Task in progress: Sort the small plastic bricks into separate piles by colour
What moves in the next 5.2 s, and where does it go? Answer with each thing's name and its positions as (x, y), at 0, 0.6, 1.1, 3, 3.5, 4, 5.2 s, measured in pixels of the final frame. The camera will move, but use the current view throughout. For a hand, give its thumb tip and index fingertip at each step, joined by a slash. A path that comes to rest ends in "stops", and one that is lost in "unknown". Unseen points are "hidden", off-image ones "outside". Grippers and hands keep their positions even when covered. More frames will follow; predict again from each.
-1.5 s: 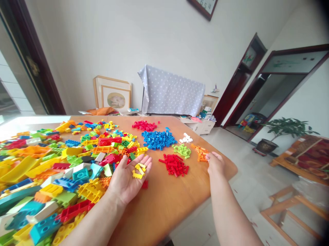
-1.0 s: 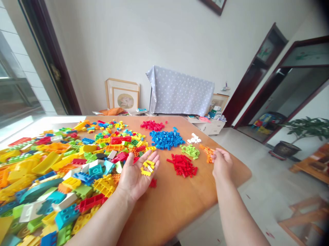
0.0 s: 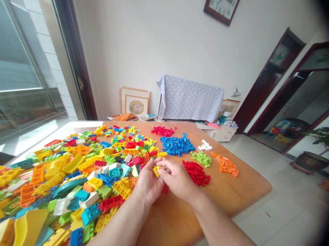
handful of small yellow bricks: (157, 171) (158, 168) (158, 169) hidden (177, 167) (180, 165) hidden
left hand: (155, 160)/(160, 159) (156, 160)/(161, 156) (149, 159)/(161, 155) (162, 165)/(160, 156) unknown

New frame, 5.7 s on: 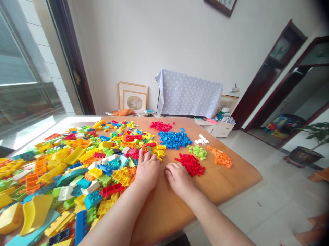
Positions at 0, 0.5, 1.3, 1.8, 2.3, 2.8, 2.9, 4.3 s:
heap of mixed-colour bricks: (85, 167) (85, 167) (62, 168) (56, 167) (65, 170) (61, 170) stops
left hand: (156, 165)/(159, 167) (155, 166)/(158, 167) (146, 165)/(149, 163) (141, 161)/(145, 159) (145, 157)/(146, 160) (144, 145)/(144, 149) (141, 143)/(143, 146) (129, 157)/(132, 154)
right hand: (169, 171)/(165, 171) (158, 143)/(155, 146) (140, 141)/(138, 146) (137, 138)/(137, 140) (146, 139)/(144, 138) (154, 159)/(153, 162) (149, 174)/(152, 177) (165, 170)/(163, 165)

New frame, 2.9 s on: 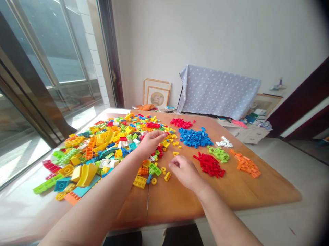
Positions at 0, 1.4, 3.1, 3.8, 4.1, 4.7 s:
left hand: (167, 135)/(167, 138) (156, 146)/(158, 143) (125, 180)/(137, 175) unknown
right hand: (171, 164)/(172, 166) (185, 163)/(182, 159) (179, 176)/(174, 168) (176, 157)/(174, 157) (180, 146)/(175, 143) (180, 146)/(175, 145)

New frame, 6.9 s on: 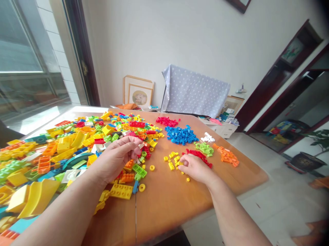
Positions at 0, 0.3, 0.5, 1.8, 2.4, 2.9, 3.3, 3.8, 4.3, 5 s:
handful of small yellow bricks: (175, 163) (175, 163) (175, 163) (170, 158) (176, 162) (180, 165) stops
left hand: (138, 143)/(140, 145) (138, 142)/(139, 145) (138, 142)/(139, 145) (137, 142)/(139, 143) (135, 141)/(135, 142) (138, 144)/(137, 146) (140, 147)/(140, 147) (138, 157)/(143, 153) (136, 159)/(143, 152) (137, 158)/(140, 157)
right hand: (182, 167)/(182, 165) (184, 161)/(184, 164) (183, 158)/(182, 160) (175, 165)/(176, 167) (154, 155)/(152, 149) (146, 160)/(148, 164) (148, 161)/(149, 164) (148, 159)/(149, 160) (148, 168)/(144, 168) (147, 163)/(145, 163)

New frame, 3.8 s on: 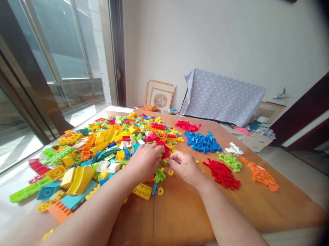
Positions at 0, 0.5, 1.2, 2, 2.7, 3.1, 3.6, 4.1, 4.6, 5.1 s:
handful of small yellow bricks: (201, 175) (201, 175) (201, 175) (201, 175) (201, 175) (201, 175) (200, 174) (196, 169) (200, 175) (200, 175)
left hand: (160, 159)/(165, 155) (157, 161)/(164, 154) (158, 160)/(161, 158) (161, 161)/(163, 157) (167, 156)/(166, 154) (173, 162)/(172, 160) (158, 208)/(161, 201) (152, 209)/(153, 202) stops
right hand: (169, 162)/(169, 163) (168, 172)/(164, 170) (167, 166)/(165, 165) (195, 162)/(194, 161) (204, 152)/(201, 152) (207, 148)/(203, 147) (210, 192)/(209, 184) (203, 174)/(201, 168) (213, 162)/(211, 158) (212, 165)/(209, 164)

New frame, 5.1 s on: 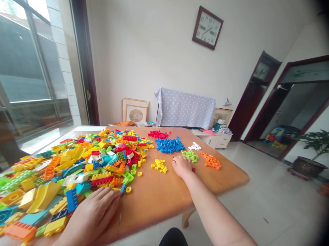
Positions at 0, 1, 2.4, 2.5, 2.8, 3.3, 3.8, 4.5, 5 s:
heap of mixed-colour bricks: (80, 165) (80, 165) (80, 165) (84, 170) (87, 170) (85, 167) (84, 165) (70, 152) (70, 152)
left hand: (117, 203)/(121, 199) (118, 202)/(121, 199) (98, 203)/(104, 199) (78, 210)/(81, 193) (60, 232)/(47, 193) (61, 213)/(47, 180) (56, 205)/(53, 181) (103, 154)/(105, 148) (109, 131)/(109, 132)
right hand: (175, 162)/(174, 162) (176, 157)/(173, 155) (137, 162)/(139, 166) (138, 162)/(139, 165) (136, 162)/(138, 167) (135, 162)/(137, 166) (136, 160)/(137, 166) (137, 158)/(140, 165) (137, 156)/(140, 164)

